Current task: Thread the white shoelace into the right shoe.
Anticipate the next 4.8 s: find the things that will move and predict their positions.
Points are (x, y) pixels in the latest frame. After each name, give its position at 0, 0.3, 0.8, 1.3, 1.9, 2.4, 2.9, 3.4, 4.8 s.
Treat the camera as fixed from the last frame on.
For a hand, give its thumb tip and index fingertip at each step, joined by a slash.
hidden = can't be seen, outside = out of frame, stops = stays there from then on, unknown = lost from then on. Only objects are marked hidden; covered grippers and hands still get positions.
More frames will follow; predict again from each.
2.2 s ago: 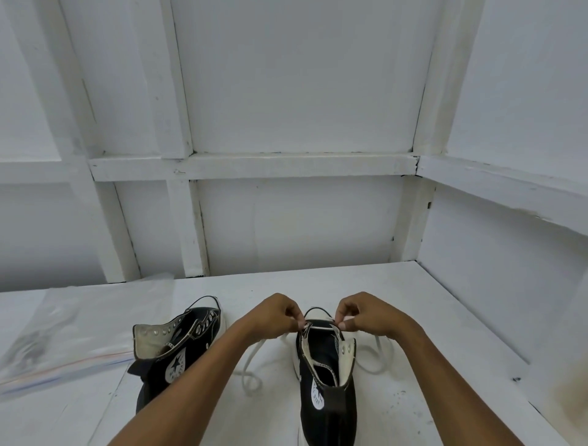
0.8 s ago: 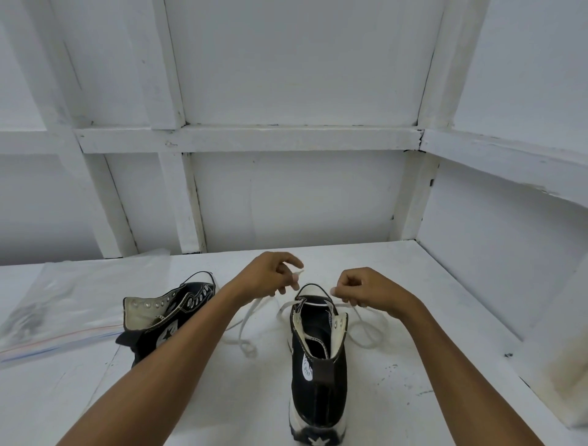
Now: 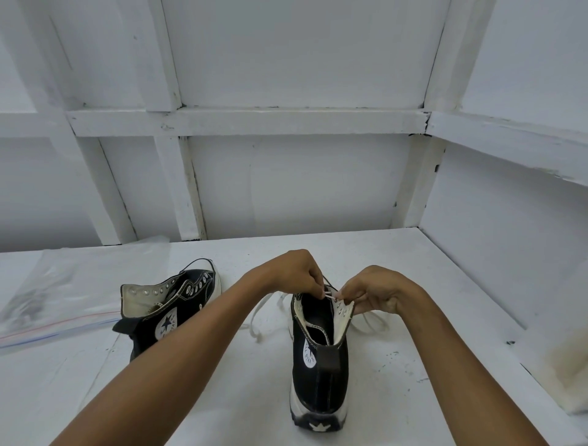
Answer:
white shoelace: (329, 295) (331, 298) (331, 295) (322, 289) (318, 281) (317, 274) (319, 285) (322, 287) (350, 292)
left hand: (320, 294)/(322, 295) (325, 296)/(323, 297) (326, 294)/(324, 294) (314, 272)/(316, 275) (291, 258)/(296, 248) (289, 213)/(289, 251) (275, 262)/(292, 254) (294, 265)/(297, 264) (320, 284)/(320, 288)
right hand: (338, 299)/(337, 301) (337, 299)/(338, 301) (337, 297)/(337, 302) (355, 271)/(350, 275) (349, 262)/(350, 273) (338, 293)/(348, 306) (349, 261)/(357, 273) (345, 275)/(352, 287) (340, 278)/(348, 283)

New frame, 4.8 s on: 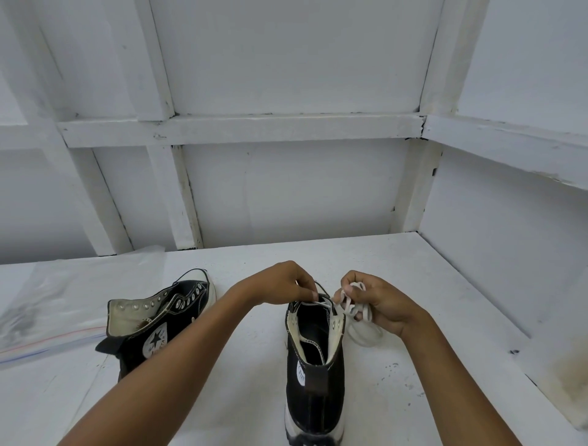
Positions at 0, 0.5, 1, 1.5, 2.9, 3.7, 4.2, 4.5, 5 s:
white shoelace: (347, 302) (350, 306) (361, 321) (363, 325) (357, 303) (348, 296) (340, 297) (335, 293) (355, 284)
left hand: (317, 294)/(316, 297) (318, 297)/(314, 302) (318, 298)/(315, 301) (315, 297)/(314, 300) (298, 272)/(301, 275) (310, 279)/(318, 278) (290, 260)/(298, 267) (291, 222)/(299, 232) (268, 217)/(271, 224)
right hand: (337, 288)/(345, 293) (334, 305)/(334, 311) (341, 314)/(338, 312) (337, 309)/(340, 320) (339, 267)/(341, 268) (329, 246)/(331, 248) (338, 253)/(340, 252) (316, 267)/(315, 270) (334, 246)/(345, 268)

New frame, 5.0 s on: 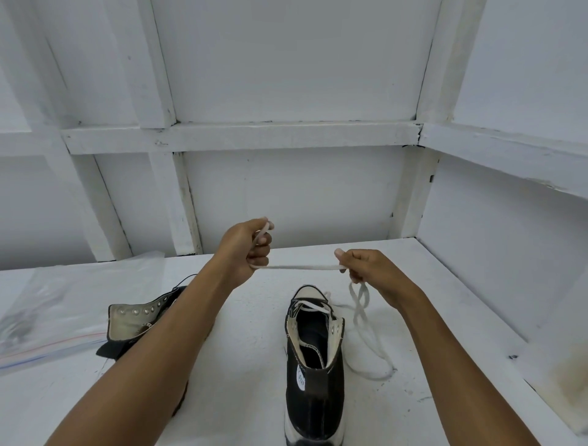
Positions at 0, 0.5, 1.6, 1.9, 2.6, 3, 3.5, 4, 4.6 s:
white shoelace: (354, 290) (366, 291) (335, 299) (335, 297) (320, 307) (310, 306) (307, 306) (298, 302) (310, 300)
left hand: (267, 223)/(271, 229) (292, 249)/(292, 258) (289, 263)/(292, 264) (308, 264)/(298, 269) (303, 301)/(290, 313) (286, 303)/(288, 313) (289, 305)/(289, 315) (281, 302)/(285, 305) (282, 312)/(281, 320)
right hand: (333, 251)/(344, 273) (363, 253)/(367, 252) (338, 277)/(329, 267) (307, 260)/(308, 264) (319, 291)/(310, 289) (316, 300)/(307, 305) (315, 298)/(306, 305) (301, 302)/(298, 301) (318, 282)/(318, 275)

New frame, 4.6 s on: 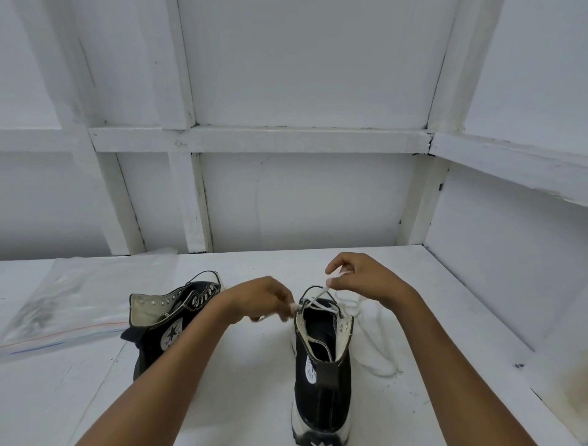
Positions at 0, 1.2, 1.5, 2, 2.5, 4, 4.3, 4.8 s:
left hand: (291, 310)/(290, 317) (297, 306)/(298, 301) (289, 268)/(294, 280) (294, 303)/(299, 303) (288, 295)/(301, 298) (280, 312)/(291, 308) (270, 298)/(279, 298) (257, 315)/(254, 318)
right hand: (328, 281)/(328, 275) (331, 293)/(329, 287) (343, 303)/(325, 285) (322, 305)/(322, 304) (317, 303)/(316, 302) (326, 306)/(332, 301) (326, 305)/(339, 305) (331, 308)/(346, 316)

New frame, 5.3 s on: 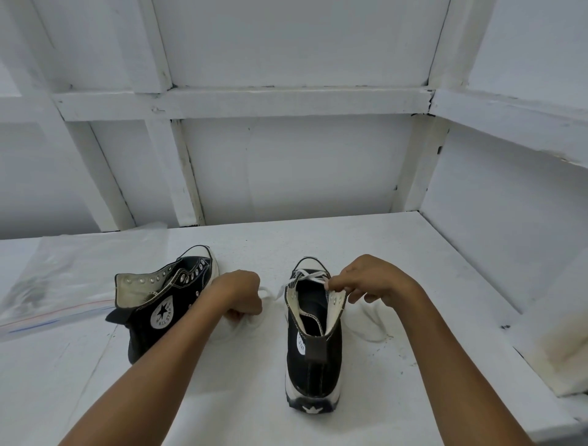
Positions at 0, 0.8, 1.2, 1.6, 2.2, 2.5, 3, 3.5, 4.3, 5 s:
white shoelace: (303, 277) (290, 278) (287, 281) (293, 280) (285, 289) (298, 280) (324, 282) (326, 282) (330, 280) (315, 271)
left hand: (247, 307)/(244, 308) (283, 253)/(291, 253) (271, 248)/(280, 258) (292, 261)/(269, 270) (307, 281)/(314, 275) (315, 273)/(324, 262) (313, 278)/(326, 275) (315, 275)/(327, 271) (324, 274)/(325, 271) (298, 235)/(296, 237)
right hand: (325, 285)/(336, 294) (333, 290)/(342, 295) (331, 290)/(339, 294) (330, 288)/(337, 293) (334, 294)/(337, 295) (335, 294)/(337, 295) (337, 296)/(337, 296) (335, 296)/(336, 296) (347, 266)/(345, 266) (360, 237)/(366, 246)

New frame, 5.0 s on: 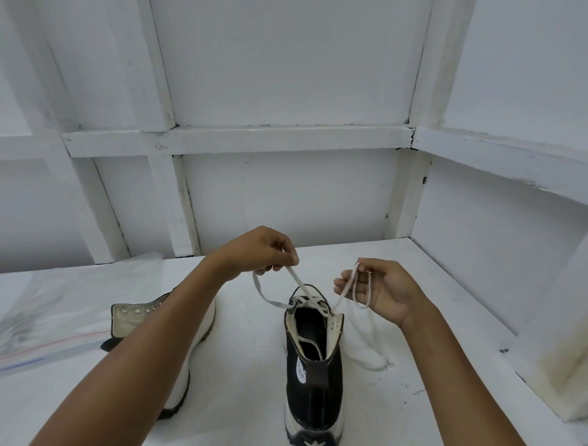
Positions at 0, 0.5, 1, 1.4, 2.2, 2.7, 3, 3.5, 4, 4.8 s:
white shoelace: (312, 296) (310, 306) (310, 304) (307, 306) (312, 297) (311, 301) (315, 303) (341, 300) (357, 313) (357, 321)
left hand: (295, 261)/(293, 263) (288, 309)/(290, 305) (290, 305)/(293, 303) (285, 301)/(284, 313) (294, 257)/(289, 272) (292, 284)/(298, 281) (305, 281)/(292, 290) (295, 298)/(298, 300) (311, 307)/(311, 307) (318, 304)/(322, 303)
right hand: (355, 261)/(361, 270) (334, 308)/(342, 320) (317, 293)/(314, 293) (307, 297)/(303, 298) (339, 299)/(350, 312) (330, 297)/(339, 307) (337, 301)/(345, 312) (346, 281)/(348, 289) (334, 294)/(338, 300) (334, 324)/(332, 323)

